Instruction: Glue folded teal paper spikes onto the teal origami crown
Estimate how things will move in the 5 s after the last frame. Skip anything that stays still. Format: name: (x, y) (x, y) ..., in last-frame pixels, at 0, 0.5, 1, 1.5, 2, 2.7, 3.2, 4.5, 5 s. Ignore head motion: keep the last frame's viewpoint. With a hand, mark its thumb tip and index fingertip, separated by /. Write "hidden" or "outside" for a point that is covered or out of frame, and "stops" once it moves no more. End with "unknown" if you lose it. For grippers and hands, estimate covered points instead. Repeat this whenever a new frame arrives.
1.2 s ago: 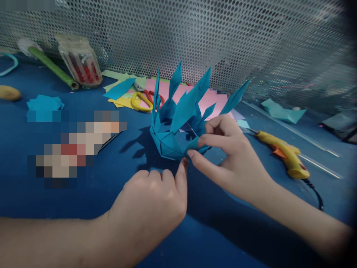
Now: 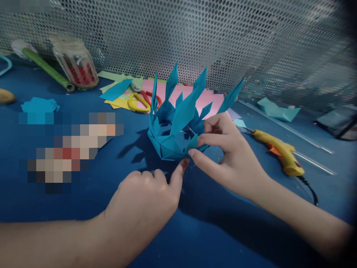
teal origami crown: (177, 134) (177, 135) (177, 135) (177, 135) (176, 134) (176, 135) (177, 134) (183, 131) (188, 130)
left hand: (159, 185)/(176, 167) (154, 182)/(175, 168) (153, 185)/(174, 169) (156, 189)/(174, 168) (180, 171)/(184, 151) (171, 169)/(178, 141) (172, 169)/(180, 142) (188, 178)/(210, 162) (186, 187)/(213, 179)
right hand: (193, 148)/(195, 154) (192, 149)/(195, 157) (193, 150)/(195, 158) (195, 150)/(191, 150) (204, 144)/(202, 151) (213, 137)/(192, 104) (215, 130)/(232, 153) unknown

